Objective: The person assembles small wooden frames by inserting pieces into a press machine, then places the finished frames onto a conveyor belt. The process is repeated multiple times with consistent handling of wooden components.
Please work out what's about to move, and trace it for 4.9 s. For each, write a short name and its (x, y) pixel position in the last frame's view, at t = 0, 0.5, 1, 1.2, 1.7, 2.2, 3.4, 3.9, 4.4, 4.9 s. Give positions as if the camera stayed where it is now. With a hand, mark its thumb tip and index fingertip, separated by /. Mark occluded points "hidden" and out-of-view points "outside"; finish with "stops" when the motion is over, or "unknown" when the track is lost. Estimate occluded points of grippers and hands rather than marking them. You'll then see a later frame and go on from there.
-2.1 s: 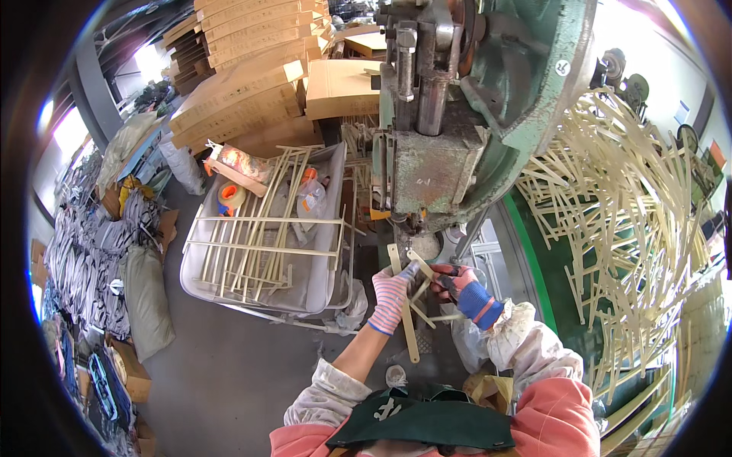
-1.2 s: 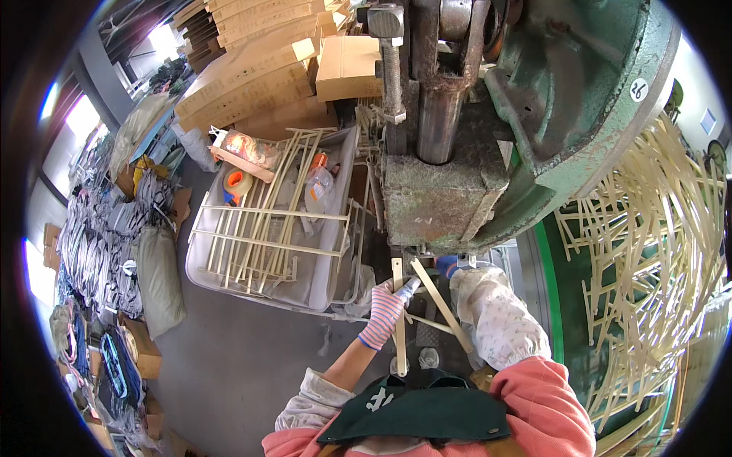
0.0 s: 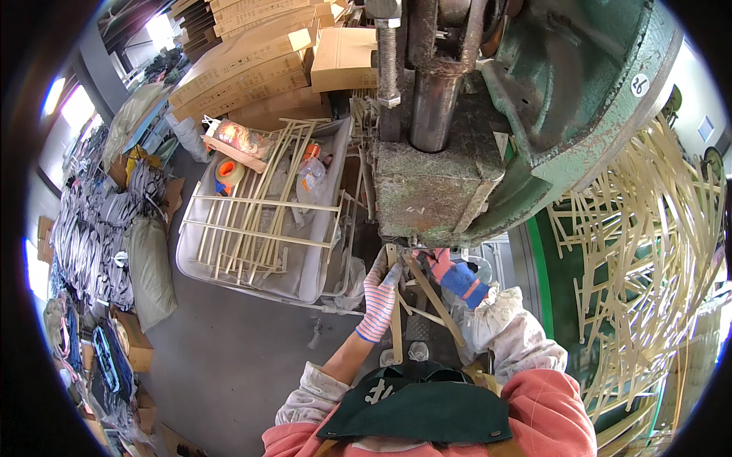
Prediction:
cream hinged slat frame: (419, 299) (415, 299) (413, 298) (411, 297) (406, 302) (401, 300) (405, 289) (407, 288) (403, 284) (442, 324)
left hand: (397, 267)/(393, 249) (399, 259)/(398, 244) (400, 264)/(400, 247) (397, 262)/(398, 245) (401, 264)/(406, 254) (400, 264)/(407, 260) (386, 289)/(377, 269) (359, 300)/(362, 310) (343, 304)/(339, 305) (404, 373)/(397, 365)
right hand: (418, 254)/(417, 246) (411, 256)/(410, 258) (411, 256)/(409, 253) (410, 257)/(408, 254) (415, 254)/(410, 258) (418, 257)/(415, 256) (425, 305)/(431, 279) (455, 292)/(449, 284) (463, 305)/(463, 294) (532, 342)/(534, 329)

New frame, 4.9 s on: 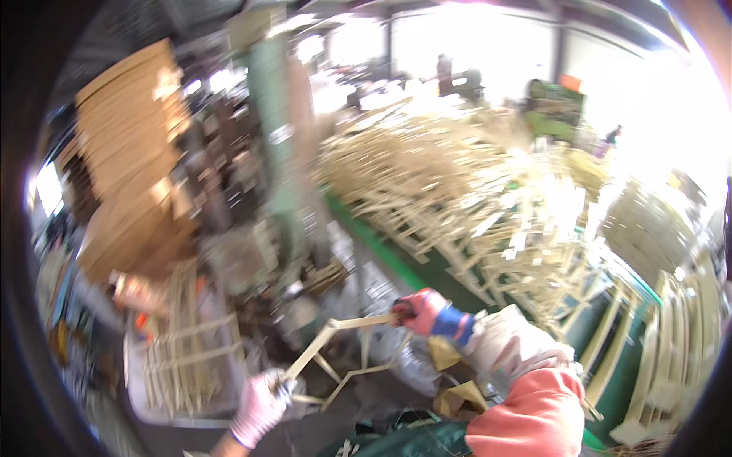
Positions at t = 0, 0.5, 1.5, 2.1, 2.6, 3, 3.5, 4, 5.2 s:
cream hinged slat frame: (337, 354) (485, 343) (554, 119) (410, 95) hidden hidden hidden hidden hidden
cream hinged slat frame: hidden (626, 315) (626, 315) (626, 315) (626, 315) (626, 315) (636, 327) (683, 317) (691, 314)
left hand: (304, 384)/(300, 384) (483, 343)/(488, 306) (624, 261)/(639, 238) (459, 260)/(460, 251) (511, 290)/(518, 283) (538, 354)/(548, 348) (557, 366)/(559, 361) (622, 375)/(624, 340) (662, 409)/(677, 398)
right hand: (400, 321)/(395, 312) (575, 304)/(569, 317) (598, 204)/(594, 183) (475, 75)/(481, 67) (470, 161)/(471, 139) (566, 408)/(579, 392) (601, 396)/(605, 390) (695, 359)/(698, 364) unknown

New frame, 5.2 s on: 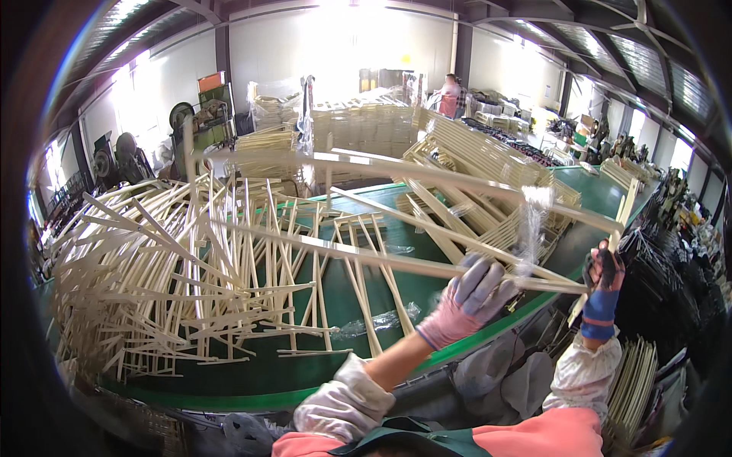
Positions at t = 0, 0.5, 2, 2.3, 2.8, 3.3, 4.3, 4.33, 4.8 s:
cream hinged slat frame: (406, 217) (447, 193) hidden hidden hidden hidden outside outside outside
left hand: (488, 305)/(496, 289) (401, 297)/(356, 251) outside outside outside unknown
right hand: (605, 250)/(599, 245) (621, 204)/(617, 195) outside outside outside outside (230, 342)/(227, 346) (228, 327)/(224, 330) (132, 302)/(123, 294)

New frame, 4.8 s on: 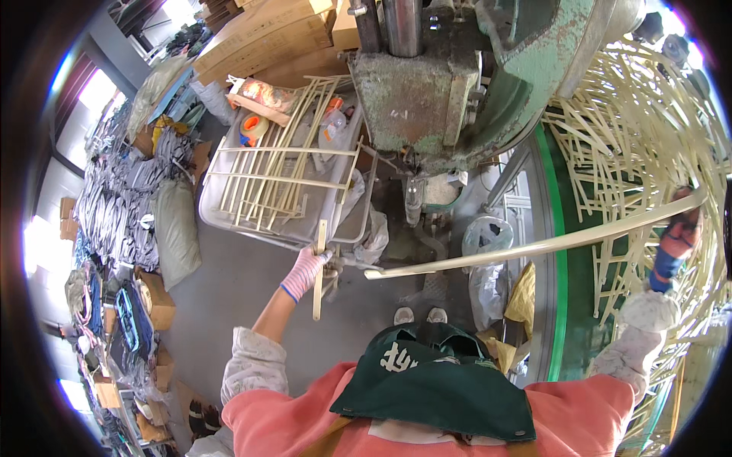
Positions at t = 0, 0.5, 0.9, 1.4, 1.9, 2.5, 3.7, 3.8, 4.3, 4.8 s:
cream hinged slat frame: (440, 265) (419, 245) (425, 233) (418, 237) (416, 237) (407, 246) (413, 227) (413, 223) (409, 224) (407, 247)
left hand: (333, 252)/(335, 249) (411, 207)/(396, 208) (422, 195)/(415, 199) (416, 206)/(405, 204) (408, 207)/(411, 206) (379, 224)/(389, 220) (382, 228)/(389, 223) (377, 229)/(381, 231) (374, 226)/(377, 232) (360, 275)/(364, 281)
right hand: (685, 222)/(685, 200) (455, 273)/(436, 269) (457, 250)/(444, 241) (437, 199)/(436, 196) (445, 197)/(441, 192) (419, 180)/(415, 186) (441, 228)/(437, 234) (447, 228)/(443, 238) (451, 227)/(448, 235) (446, 228)/(446, 241)

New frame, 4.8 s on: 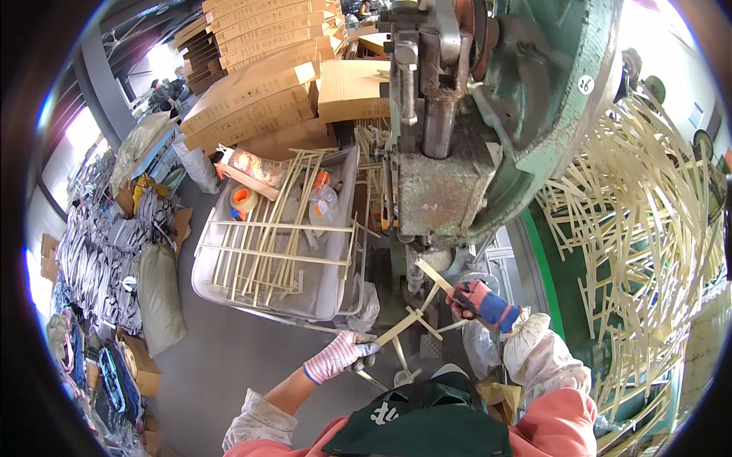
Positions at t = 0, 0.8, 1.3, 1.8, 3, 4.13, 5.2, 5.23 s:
cream hinged slat frame: (417, 314) (426, 324) (431, 332) (434, 332) (413, 304) (412, 287) (418, 294) (417, 293)
left hand: (377, 345)/(381, 350) (405, 383)/(409, 384) (413, 401)/(416, 398) (411, 399)/(413, 398) (384, 313)/(387, 318) (395, 307)/(396, 311) stops
right hand: (450, 292)/(450, 303) (447, 336)/(439, 321) (453, 352)/(452, 349) (449, 348)/(441, 335) (436, 282)/(433, 269) (433, 308)/(431, 288) (438, 290)/(437, 262) (438, 290)/(438, 262)

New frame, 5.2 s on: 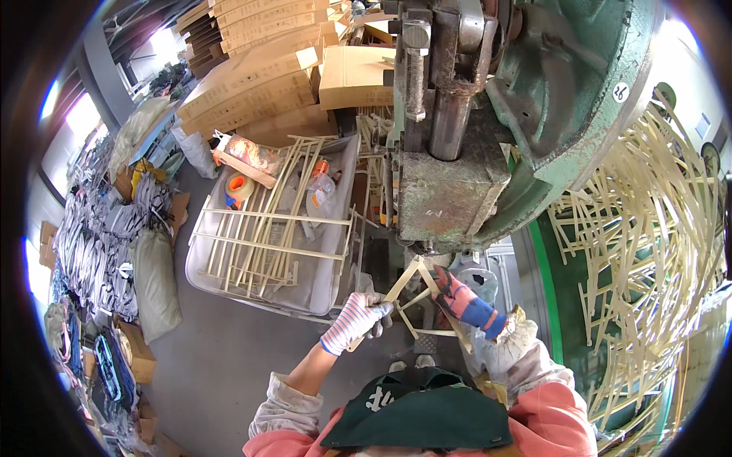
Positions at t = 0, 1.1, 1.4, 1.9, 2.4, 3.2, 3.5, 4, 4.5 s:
cream hinged slat frame: (414, 295) (415, 293) (417, 287) (410, 322) (321, 377) (354, 447) (395, 391) (424, 303) (421, 313)
left hand: (390, 305)/(392, 311) (383, 302)/(385, 306) (380, 297)/(383, 299) (381, 337)/(367, 331) (112, 393)/(101, 379) (219, 431)/(217, 414) (403, 423)/(405, 412) (421, 271)/(419, 276) (419, 282)/(414, 290)
right hand: (436, 291)/(438, 262) (447, 297)/(449, 311) (448, 296)/(450, 309) (445, 347)/(443, 357) (475, 328)/(472, 325) (432, 409)/(428, 409) (447, 369)/(445, 371) (449, 298)/(446, 301) (438, 262)/(437, 262)

